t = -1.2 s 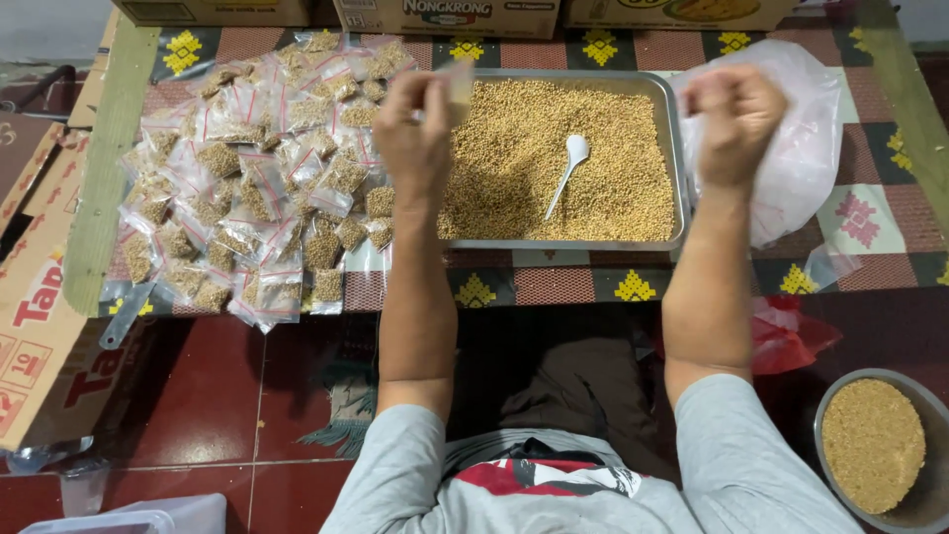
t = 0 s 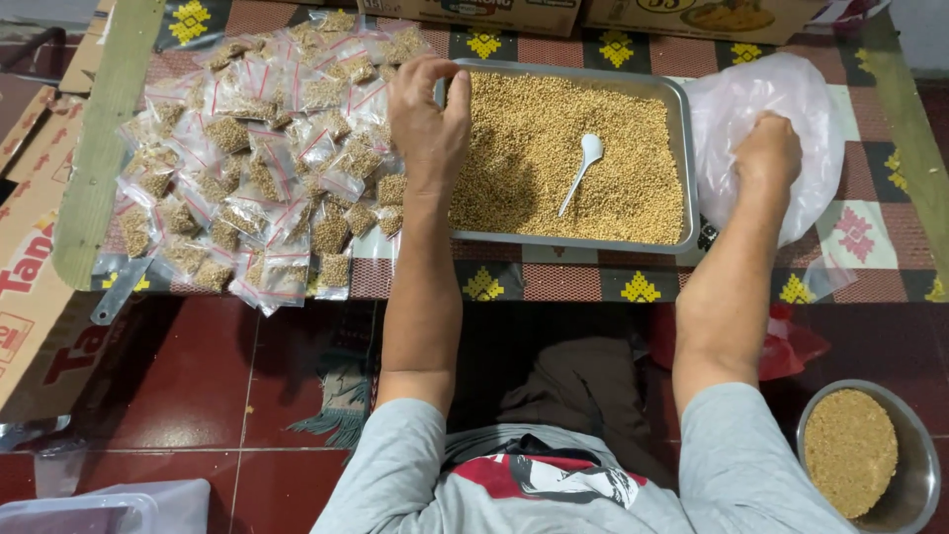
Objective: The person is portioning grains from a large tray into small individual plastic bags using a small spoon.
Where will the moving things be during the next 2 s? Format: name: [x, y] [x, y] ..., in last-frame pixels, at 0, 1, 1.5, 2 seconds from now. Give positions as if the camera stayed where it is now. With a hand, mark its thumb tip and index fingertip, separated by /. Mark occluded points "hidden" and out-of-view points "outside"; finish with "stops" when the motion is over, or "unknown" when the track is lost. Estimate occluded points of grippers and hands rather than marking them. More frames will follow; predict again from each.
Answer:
small empty clear zip bag: hidden hidden [772, 134] [613, 148]
left hand: [462, 74]/[459, 75] [484, 84]/[483, 86] [505, 92]/[497, 95] [606, 152]/[602, 132]
right hand: [757, 149]/[746, 144] [782, 107]/[771, 133] [774, 115]/[767, 131] [632, 142]/[638, 154]

